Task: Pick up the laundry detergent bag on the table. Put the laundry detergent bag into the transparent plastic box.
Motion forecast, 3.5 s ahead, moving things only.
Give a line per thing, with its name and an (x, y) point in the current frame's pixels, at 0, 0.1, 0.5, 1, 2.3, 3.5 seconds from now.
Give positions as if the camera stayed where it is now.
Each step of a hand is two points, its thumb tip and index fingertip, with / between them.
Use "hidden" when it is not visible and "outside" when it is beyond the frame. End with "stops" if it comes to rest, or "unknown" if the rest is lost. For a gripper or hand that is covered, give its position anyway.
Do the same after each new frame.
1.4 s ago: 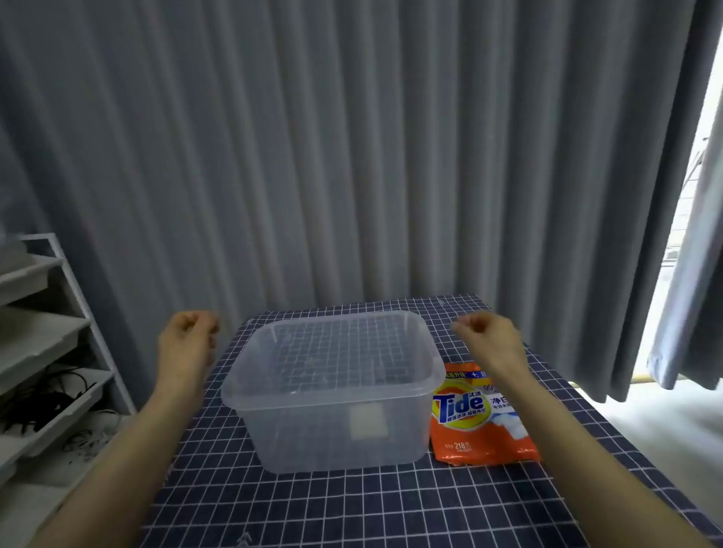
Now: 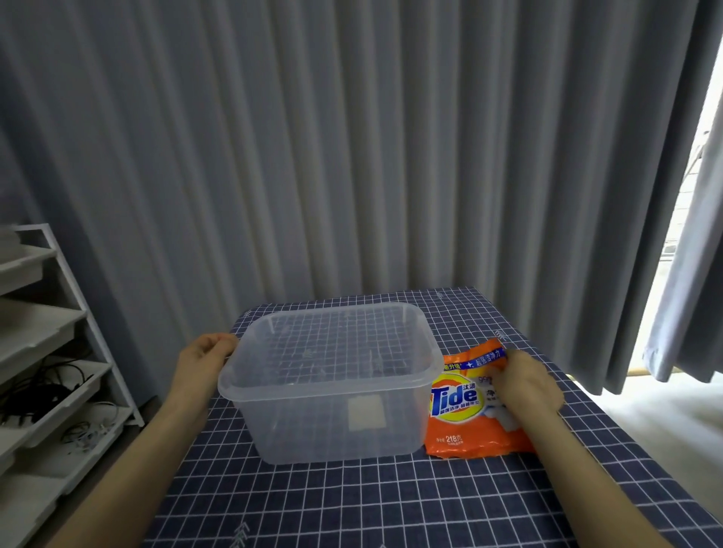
orange Tide detergent bag: (474, 403) (472, 396) (464, 316) (397, 227) (340, 330) (343, 341)
left hand: (234, 342)/(244, 343) (235, 341)/(243, 341) (234, 328)/(245, 334) (225, 279)/(231, 278) (293, 312)/(281, 315) (295, 308)/(275, 293)
right hand: (496, 364)/(502, 363) (497, 351)/(500, 349) (504, 275)/(501, 268) (455, 198)/(446, 185) (378, 292)/(385, 288) (383, 296)/(398, 285)

